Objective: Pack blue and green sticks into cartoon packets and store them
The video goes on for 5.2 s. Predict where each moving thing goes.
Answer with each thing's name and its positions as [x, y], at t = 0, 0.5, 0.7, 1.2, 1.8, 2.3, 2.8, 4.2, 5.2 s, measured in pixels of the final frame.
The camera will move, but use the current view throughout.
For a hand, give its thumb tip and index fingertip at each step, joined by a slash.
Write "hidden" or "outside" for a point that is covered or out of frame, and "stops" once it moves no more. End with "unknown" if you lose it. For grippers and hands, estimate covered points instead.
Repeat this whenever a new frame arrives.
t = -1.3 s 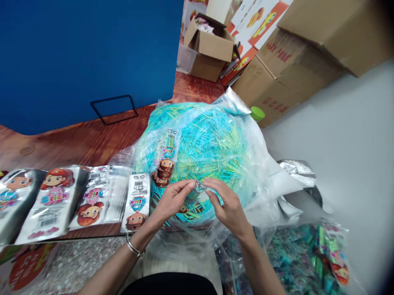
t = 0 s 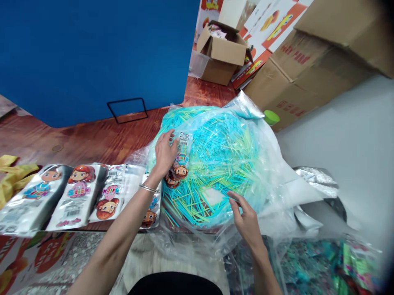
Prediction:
cartoon packet: [151, 206] [151, 206] [151, 206] [152, 202] [152, 201] [144, 208] [139, 206] [185, 204] [202, 212]
bunch of blue and green sticks: hidden hidden hidden hidden hidden [222, 191] [218, 190] [218, 193] [217, 204]
left hand: [177, 139]/[175, 131] [159, 169]/[158, 159] [153, 184]/[144, 174] [155, 184]/[145, 180] [137, 179]/[137, 174] [137, 183]/[137, 178] [126, 181]/[130, 180] [191, 189]/[193, 190] [205, 194]/[208, 196]
right hand: [231, 203]/[227, 194] [226, 204]/[219, 198] [232, 209]/[227, 206] [219, 212]/[210, 207] [226, 212]/[220, 213] [217, 191]/[214, 189] [215, 191]/[210, 191] [215, 193]/[211, 193] [214, 205]/[208, 202]

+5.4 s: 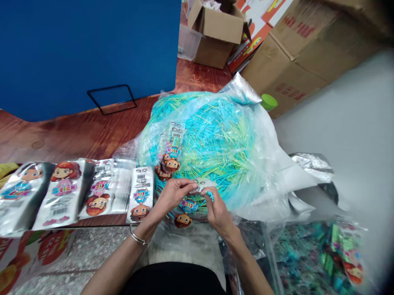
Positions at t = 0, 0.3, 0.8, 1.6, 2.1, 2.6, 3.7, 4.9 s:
cartoon packet: [188, 204] [190, 208] [186, 201] [191, 207] [192, 206] [186, 201] [175, 142] [176, 145]
cartoon packet: [142, 194] [142, 194] [142, 194] [142, 194] [142, 194] [142, 194] [142, 194] [131, 193]
bunch of blue and green sticks: [210, 195] [209, 197] [212, 193] [212, 178] [210, 183] hidden hidden hidden
left hand: [198, 186]/[199, 189] [198, 188]/[192, 192] [194, 190]/[190, 184] [206, 203]/[202, 198] [203, 196]/[200, 193] [195, 187]/[200, 184] [142, 180]/[130, 172] [118, 180]/[120, 178]
right hand: [207, 197]/[200, 194] [205, 198]/[199, 196] [208, 195]/[203, 193] [208, 173]/[203, 173] [209, 180]/[196, 179] [211, 195]/[208, 176] [180, 132]/[181, 133] [215, 192]/[211, 191]

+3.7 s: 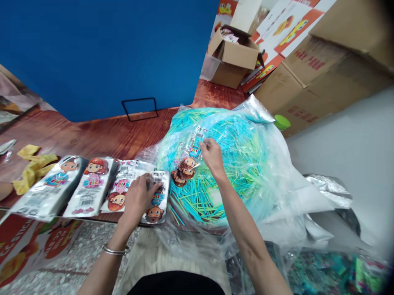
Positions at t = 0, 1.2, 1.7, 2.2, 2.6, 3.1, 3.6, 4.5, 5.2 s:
cartoon packet: [157, 197] [151, 192] [152, 184] [167, 194] [186, 207] [187, 208] [189, 210] [203, 210] [200, 216]
bunch of blue and green sticks: hidden hidden hidden [235, 187] [220, 190] [223, 194] [226, 200] [230, 200] [228, 204]
left hand: [160, 182]/[150, 173] [142, 179]/[142, 177] [133, 176]/[129, 169] [152, 185]/[152, 181] [173, 193]/[174, 191] [175, 194]/[176, 194] [181, 195]/[181, 193] [200, 195]/[200, 195] [209, 198]/[208, 202]
right hand: [200, 142]/[200, 143] [227, 204]/[222, 202] [227, 213]/[218, 213] [229, 189]/[225, 186] [216, 191]/[215, 187] [219, 196]/[217, 193] [224, 195]/[220, 192] [227, 198]/[223, 196] [224, 206]/[218, 203]

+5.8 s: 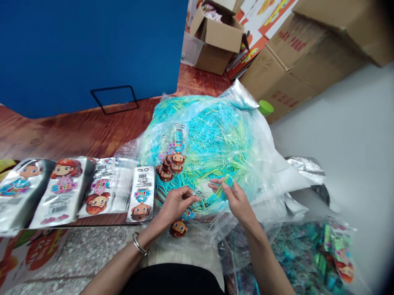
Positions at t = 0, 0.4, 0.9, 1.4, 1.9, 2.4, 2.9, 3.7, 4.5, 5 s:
cartoon packet: [187, 214] [187, 214] [193, 210] [196, 199] [193, 195] [183, 144] [180, 142] stops
cartoon packet: [142, 194] [142, 194] [142, 194] [142, 194] [142, 194] [142, 194] [139, 193] [146, 194] [211, 195] [209, 201]
bunch of blue and green sticks: [223, 187] [211, 184] [213, 183] hidden hidden hidden hidden hidden hidden hidden
left hand: [200, 197]/[194, 202] [203, 203]/[199, 199] [203, 194]/[202, 193] [204, 184]/[210, 185] [199, 179]/[206, 180] [142, 177]/[131, 170] [135, 175]/[132, 178] [143, 174]/[145, 172] [217, 182]/[219, 188] [214, 190]/[216, 195]
right hand: [221, 183]/[216, 182] [207, 180]/[204, 182] [210, 178]/[202, 177] [217, 193]/[210, 178] [208, 188]/[203, 180] [184, 138]/[188, 140] [195, 149]/[194, 138] [218, 195]/[213, 194] [210, 186]/[206, 182] [206, 191]/[204, 184]

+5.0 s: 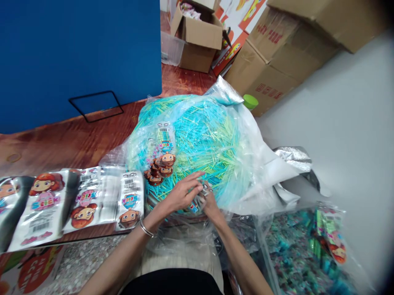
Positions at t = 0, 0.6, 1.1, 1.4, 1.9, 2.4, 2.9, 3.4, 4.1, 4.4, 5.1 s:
cartoon packet: [198, 201] [176, 191] [175, 196] [175, 196] [176, 198] [186, 198] [186, 202] [184, 201] [189, 206] [187, 207] [186, 201]
bunch of blue and green sticks: hidden [206, 184] [203, 186] [204, 178] [202, 179] [202, 190] [202, 194] [200, 196] [208, 178] [206, 179] hidden
left hand: [203, 189]/[206, 194] [175, 172]/[177, 176] [177, 177]/[179, 181] [176, 176]/[176, 179] [178, 177]/[178, 179] [185, 179]/[187, 180] [191, 182]/[193, 189] [190, 181]/[186, 193] [202, 198]/[197, 199] [199, 195]/[198, 194] [193, 186]/[199, 188]
right hand: [198, 191]/[196, 184] [206, 189]/[203, 190] [203, 192]/[200, 193] [200, 181]/[198, 183] [199, 182]/[195, 181] [197, 193]/[192, 191] [198, 195]/[193, 196] [196, 198]/[190, 198] [205, 173]/[201, 176] [205, 172]/[199, 177] [204, 196]/[194, 183]

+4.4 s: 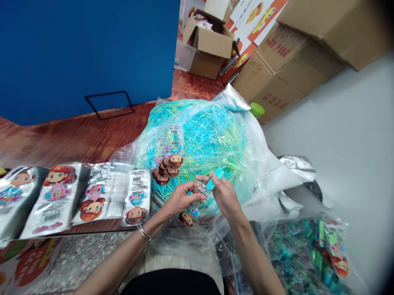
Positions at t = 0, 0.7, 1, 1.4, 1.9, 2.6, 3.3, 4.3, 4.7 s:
cartoon packet: [193, 207] [192, 201] [189, 201] [181, 179] [181, 146] stops
cartoon packet: [137, 197] [137, 197] [137, 197] [137, 197] [137, 197] [139, 197] [134, 198] [130, 211] [185, 207]
left hand: [206, 196]/[204, 195] [201, 186]/[206, 190] [199, 188]/[205, 188] [160, 162]/[166, 159] [144, 186]/[127, 175] [135, 181]/[125, 174] [126, 179]/[124, 175] [125, 181]/[124, 174] [186, 186]/[187, 182]
right hand: [213, 174]/[207, 178] [212, 197]/[203, 184] [206, 193]/[198, 189] [182, 170]/[182, 173] [186, 138]/[189, 131] [219, 178]/[220, 175] [223, 178]/[219, 178] [207, 191]/[203, 191] [208, 199]/[202, 195]

